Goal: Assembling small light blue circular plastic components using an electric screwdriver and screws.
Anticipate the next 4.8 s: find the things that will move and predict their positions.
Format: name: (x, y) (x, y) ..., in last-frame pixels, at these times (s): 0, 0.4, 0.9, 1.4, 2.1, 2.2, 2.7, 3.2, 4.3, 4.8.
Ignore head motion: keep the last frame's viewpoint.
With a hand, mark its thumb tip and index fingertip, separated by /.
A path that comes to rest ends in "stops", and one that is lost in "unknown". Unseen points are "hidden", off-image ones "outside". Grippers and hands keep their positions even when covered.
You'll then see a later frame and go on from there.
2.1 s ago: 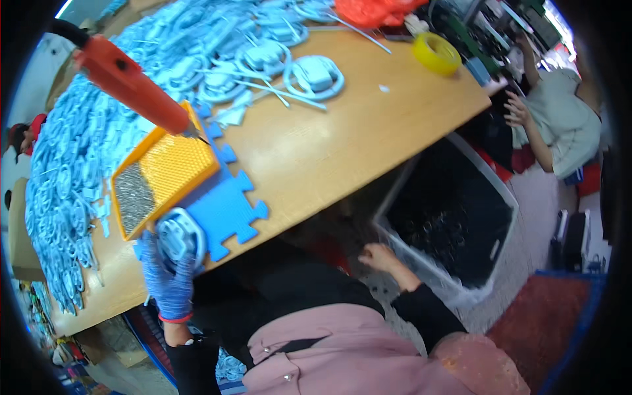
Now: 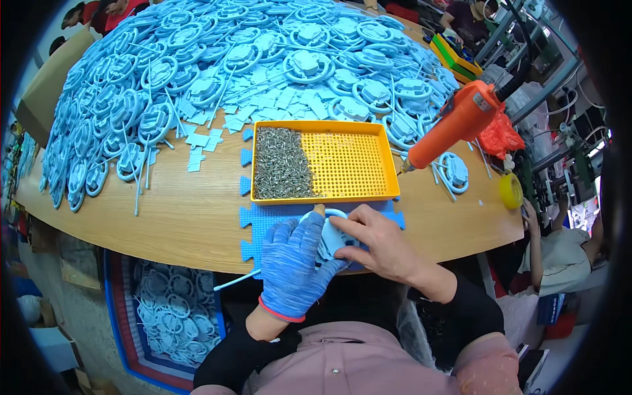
orange electric screwdriver: (452, 125) (452, 125) (453, 86) (412, 81) (412, 83) (413, 81) (445, 159) (427, 184) (378, 231) (438, 251)
left hand: (340, 258)/(316, 204) (339, 261)/(316, 212) (334, 264)/(350, 247) (342, 259)/(355, 239) (345, 258)/(353, 238) (346, 258)/(352, 239) (348, 247)/(323, 198) (348, 248)/(330, 203) (304, 284)/(275, 249) (314, 276)/(305, 264)
right hand: (340, 255)/(337, 222) (379, 243)/(384, 205) (415, 108)/(410, 77) (391, 74)/(388, 82) (385, 78)/(391, 80) (393, 72)/(395, 78) (447, 185)/(394, 165) (389, 229)/(372, 197) (397, 227)/(327, 195) (462, 240)/(376, 220)

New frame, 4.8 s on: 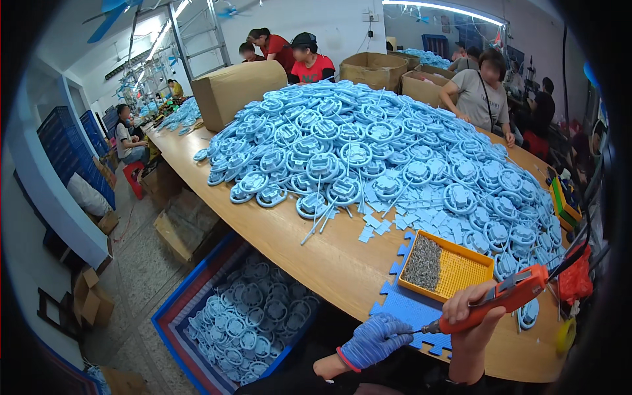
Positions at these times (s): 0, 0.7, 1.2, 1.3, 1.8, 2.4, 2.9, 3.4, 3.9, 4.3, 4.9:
orange electric screwdriver: (494, 300) (525, 293) (545, 298) (546, 291) (520, 293) (493, 295) (498, 285) (525, 249) (535, 257) (528, 246) (517, 238)
light blue plastic wheel with stem: (459, 198) (459, 198) (459, 200) (452, 193) (417, 317) (420, 319) (405, 322) hidden hidden hidden hidden
light blue plastic wheel with stem: (416, 173) (416, 173) (416, 173) (416, 173) (416, 173) (416, 173) (416, 173) (416, 173) (419, 172) (422, 190) (417, 326)
left hand: (410, 339)/(409, 329) (429, 296)/(435, 269) (438, 196)/(434, 192) (438, 190)/(436, 186) (387, 321)/(390, 311) (423, 334)/(433, 292) (408, 337)/(418, 301) (399, 216)/(404, 182) (439, 198)/(447, 172) (429, 204)/(447, 182) (407, 338)/(431, 343)
right hand: (505, 309)/(473, 298) (531, 317)/(503, 297) (543, 309)/(529, 297) (545, 303)/(529, 289) (534, 314)/(504, 286) (479, 313)/(465, 293) (495, 300)/(479, 283) (510, 253)/(509, 248) (525, 261)/(521, 258) (511, 246)/(510, 240) (512, 231)/(504, 231)

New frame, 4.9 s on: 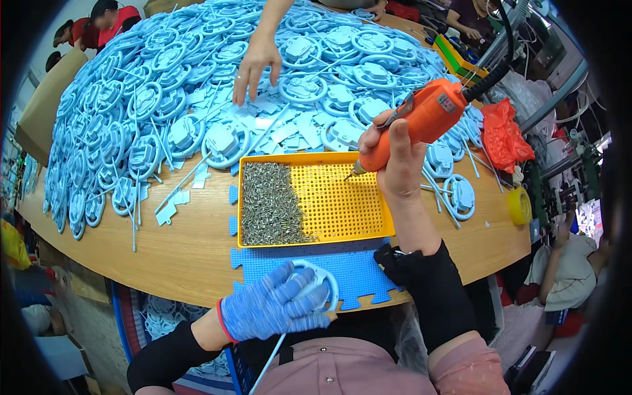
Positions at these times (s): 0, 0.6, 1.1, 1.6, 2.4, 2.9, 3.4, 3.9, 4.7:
orange electric screwdriver: (413, 125) (410, 129) (394, 257) (375, 248) (410, 125) (407, 121) (477, 190) (398, 268) (444, 186)
light blue plastic wheel with stem: (225, 143) (225, 143) (225, 143) (225, 143) (225, 143) (214, 153) (292, 289) (296, 295) (156, 346)
left hand: (302, 314)/(336, 315) (303, 325)/(288, 269) (319, 293)/(292, 245) (326, 288)/(307, 244) (200, 246)/(181, 199) (225, 158)/(203, 121) (307, 294)/(301, 246) (317, 296)/(302, 253) (203, 325)/(174, 292)
right hand: (400, 119)/(383, 118) (399, 120)/(384, 121) (407, 287)/(358, 237) (371, 280)/(334, 236) (395, 114)/(384, 116) (390, 109)/(380, 122) (505, 189)/(440, 162) (399, 283)/(357, 241) (452, 206)/(401, 174)

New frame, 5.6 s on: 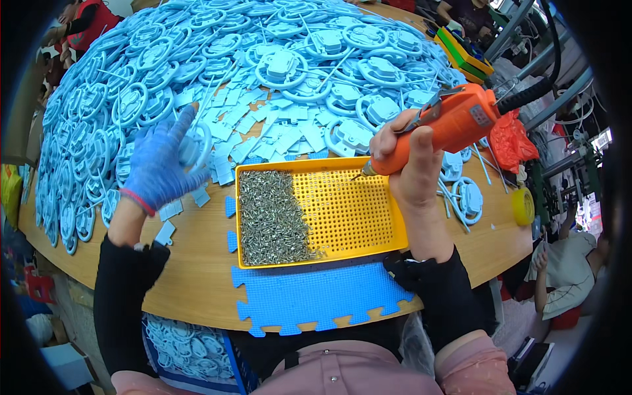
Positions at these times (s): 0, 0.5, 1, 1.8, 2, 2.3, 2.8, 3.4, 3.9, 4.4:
orange electric screwdriver: (434, 129) (435, 127) (479, 244) (470, 393) outside outside outside outside outside (476, 388)
light blue plastic wheel with stem: (186, 148) (248, 306) (315, 298) (319, 294) (319, 294) (319, 294) (319, 294) (319, 294) (319, 294) (315, 289)
left hand: (199, 176)/(191, 107) (278, 322)/(224, 276) (343, 311)/(320, 275) (340, 345)/(334, 327) (343, 354)/(338, 337) (340, 369)/(341, 352) (338, 380)/(348, 372) (321, 350)/(325, 336) (335, 360)/(333, 344) (344, 342)/(324, 313)
right hand: (429, 132)/(398, 125) (429, 116)/(406, 114) (511, 255)/(456, 215) outside/(445, 383) outside/(446, 390) outside outside outside/(381, 393) outside outside/(415, 371)

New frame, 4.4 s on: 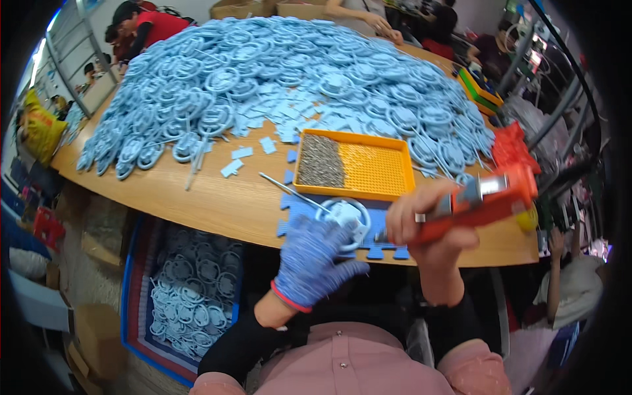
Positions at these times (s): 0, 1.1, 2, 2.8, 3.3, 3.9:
orange electric screwdriver: (466, 207) (428, 173) (440, 126) (423, 114) (430, 113) (447, 155)
left hand: (361, 265)/(350, 224) (362, 238)/(344, 204) (351, 222)/(346, 188) (355, 245)/(345, 204) (359, 244)/(345, 206) (365, 221)/(364, 208)
right hand: (473, 242)/(416, 204) (420, 189)/(387, 179) (432, 119)/(418, 120) (414, 105)/(406, 110) (422, 105)/(414, 107) (477, 169)/(423, 150)

